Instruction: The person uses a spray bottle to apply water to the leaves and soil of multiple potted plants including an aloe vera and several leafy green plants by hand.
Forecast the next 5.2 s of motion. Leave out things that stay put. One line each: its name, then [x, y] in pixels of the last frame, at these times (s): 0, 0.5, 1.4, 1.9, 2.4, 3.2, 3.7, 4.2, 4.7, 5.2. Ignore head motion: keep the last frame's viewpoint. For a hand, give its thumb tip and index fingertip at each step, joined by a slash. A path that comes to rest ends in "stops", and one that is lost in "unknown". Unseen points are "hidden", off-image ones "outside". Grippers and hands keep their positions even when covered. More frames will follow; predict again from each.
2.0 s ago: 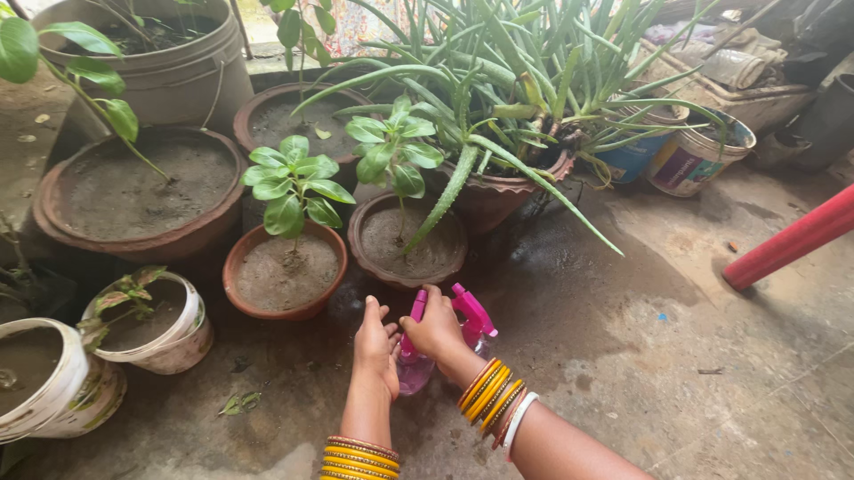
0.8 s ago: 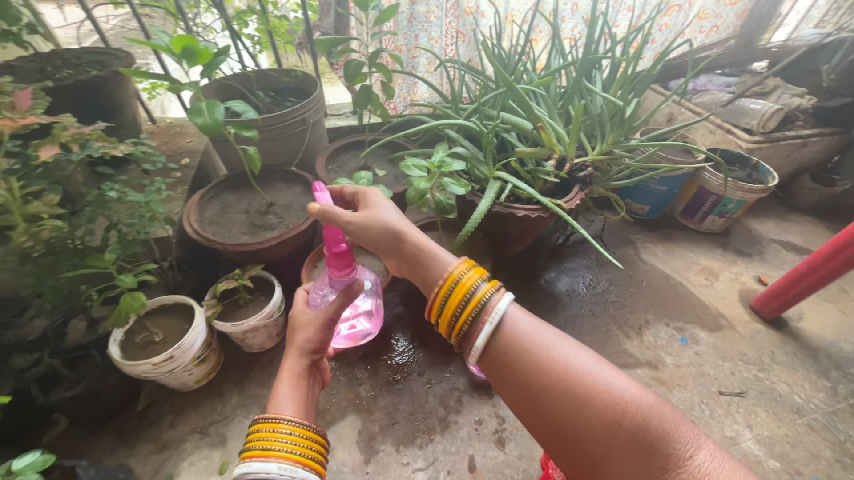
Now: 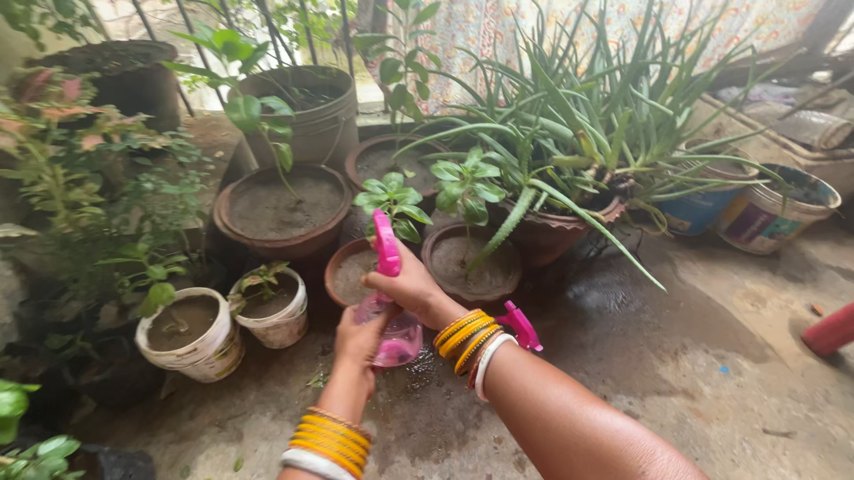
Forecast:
pink spray bottle: [391, 307] [405, 309] [403, 319] [405, 317] [403, 317] [404, 316] [405, 312] [405, 311] [406, 316] [404, 318]
left hand: [395, 306]/[377, 303] [404, 303]/[396, 304] [403, 308]/[401, 312] [404, 307]/[404, 311] [401, 307]/[402, 309] [403, 308]/[400, 310] [406, 306]/[399, 306] [407, 305]/[400, 305] [406, 308]/[404, 310] [401, 309]/[397, 312]
right hand: [367, 281]/[373, 239] [377, 276]/[382, 255] [383, 278]/[393, 258] stops

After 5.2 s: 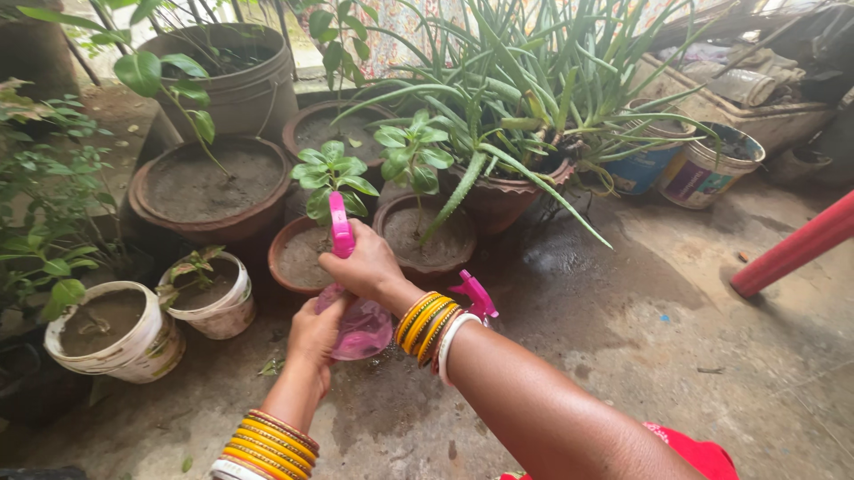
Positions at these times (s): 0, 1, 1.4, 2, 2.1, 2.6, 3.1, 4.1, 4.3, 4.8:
pink spray bottle: [354, 297] [354, 304] [353, 308] [354, 306] [355, 303] [354, 298] [358, 298] [357, 297] [365, 302] [363, 312]
left hand: [349, 288]/[346, 291] [351, 291]/[355, 299] [351, 293]/[356, 304] [351, 293]/[355, 301] [350, 293]/[353, 301] [351, 290]/[351, 290] [355, 287]/[356, 292] [356, 289]/[354, 292] [361, 289]/[364, 297] [358, 293]/[366, 311]
right hand: [326, 257]/[339, 238] [322, 268]/[336, 254] [324, 268]/[338, 255] [325, 268]/[339, 255] [325, 267]/[340, 257] [326, 258]/[338, 237] [329, 258]/[340, 244] [327, 257]/[341, 237] [338, 261]/[350, 249] [334, 271]/[344, 265]

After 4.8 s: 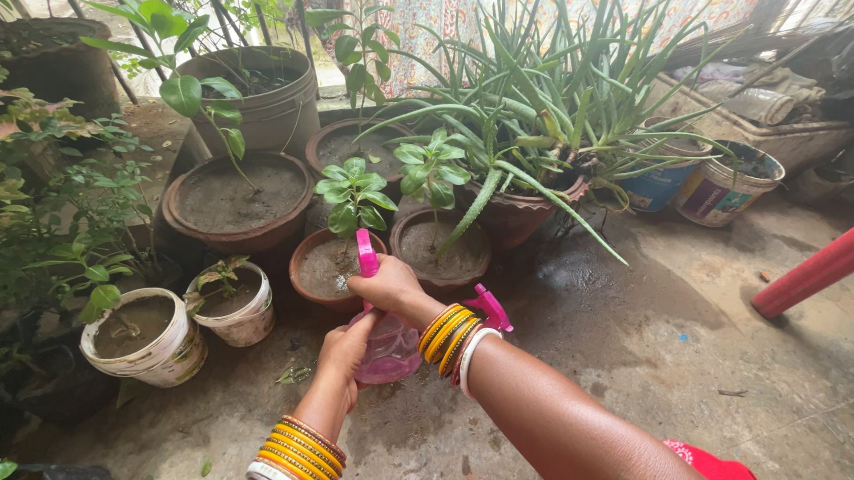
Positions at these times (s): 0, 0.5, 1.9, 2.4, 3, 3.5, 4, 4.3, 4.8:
pink spray bottle: [382, 325] [375, 328] [374, 310] [374, 310] [373, 310] [373, 310] [374, 310] [372, 310] [379, 322]
left hand: [377, 307]/[384, 325] [373, 309]/[378, 323] [375, 301]/[366, 301] [375, 302]/[363, 297] [377, 304]/[362, 297] [377, 303]/[363, 294] [376, 303]/[361, 287] [376, 304]/[364, 284] [380, 311]/[373, 293]
right hand: [354, 284]/[363, 279] [346, 285]/[356, 278] [348, 268]/[360, 250] [349, 270]/[361, 253] [351, 271]/[365, 254] [352, 270]/[371, 255] [351, 274]/[362, 259] [348, 275]/[360, 248] [355, 280]/[369, 266]

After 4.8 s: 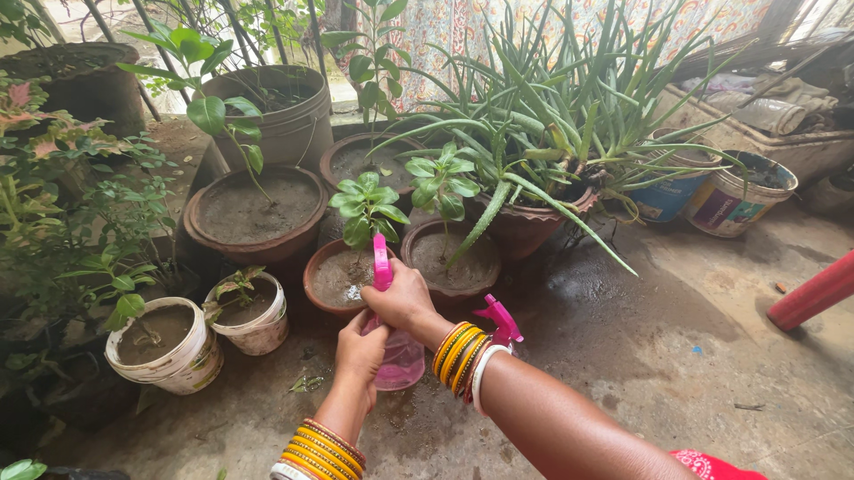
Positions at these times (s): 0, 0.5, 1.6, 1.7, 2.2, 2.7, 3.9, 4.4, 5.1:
pink spray bottle: [391, 331] [393, 337] [289, 369] [294, 366] [309, 378] [314, 384] [315, 380] stops
left hand: [392, 320]/[386, 303] [391, 322]/[388, 306] [288, 351]/[277, 341] [295, 357]/[292, 346] [306, 363]/[290, 353] [310, 367]/[305, 360] [312, 367]/[307, 359] [310, 367]/[301, 357] [310, 370]/[298, 356]
right hand: [368, 289]/[381, 275] [366, 295]/[378, 282] [229, 351]/[243, 325] [243, 346]/[258, 332] [261, 352]/[266, 336] [266, 360]/[270, 341] [268, 357]/[274, 338] [269, 358]/[277, 334] [267, 355]/[270, 330]

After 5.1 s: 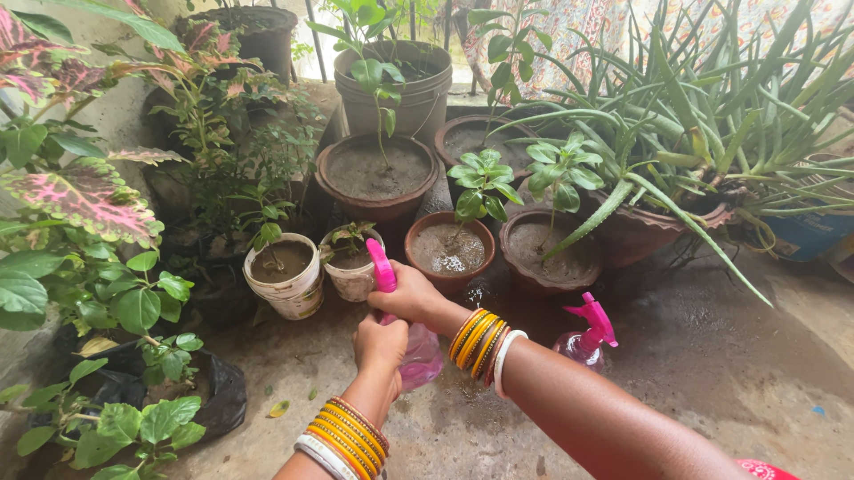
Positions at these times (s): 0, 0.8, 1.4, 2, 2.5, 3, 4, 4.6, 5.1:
pink spray bottle: [404, 329] [405, 330] [406, 330] [408, 330] [410, 330] [406, 327] [336, 318] [318, 318] [332, 323]
left hand: [404, 322]/[393, 308] [407, 317]/[396, 308] [408, 316]/[398, 306] [408, 319]/[399, 311] [410, 318]/[403, 309] [408, 317]/[398, 307] [342, 310]/[332, 303] [322, 310]/[310, 295] [329, 312]/[326, 301]
right hand: [371, 300]/[374, 280] [371, 302]/[377, 284] [373, 302]/[378, 284] [374, 303]/[380, 286] [376, 302]/[383, 286] [373, 300]/[379, 280] [300, 300]/[300, 261] [278, 297]/[289, 262] [289, 300]/[295, 272]

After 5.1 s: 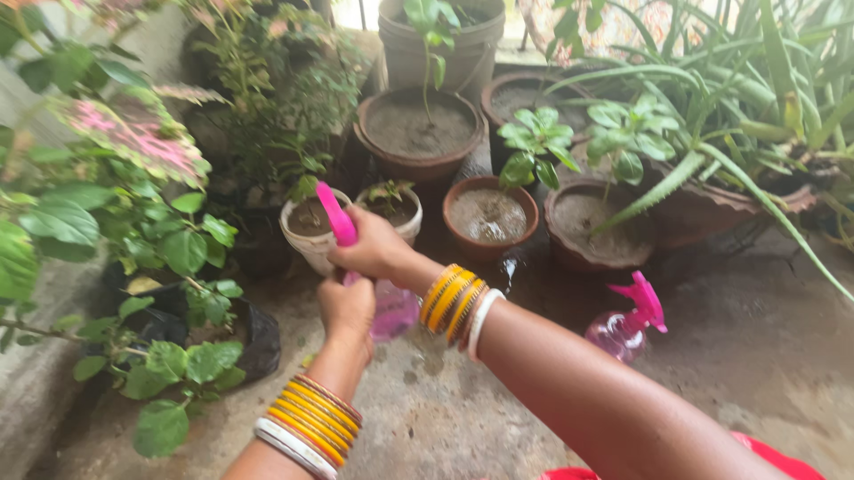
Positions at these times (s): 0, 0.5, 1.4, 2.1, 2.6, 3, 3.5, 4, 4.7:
pink spray bottle: [371, 280] [375, 286] [376, 284] [379, 279] [379, 279] [380, 281] [409, 252] [454, 199] [449, 208]
left hand: [370, 269]/[366, 257] [377, 272]/[369, 260] [380, 271]/[373, 260] [383, 268]/[379, 255] [383, 268]/[378, 256] [384, 272]/[377, 252] [410, 241]/[399, 229] [450, 178]/[444, 176] [445, 194]/[442, 187]
right hand: [332, 252]/[338, 225] [337, 260]/[341, 235] [340, 259]/[344, 237] [347, 253]/[355, 231] [344, 253]/[349, 223] [345, 254]/[348, 226] [375, 219]/[377, 196] [437, 152]/[453, 129] [433, 164]/[446, 154]

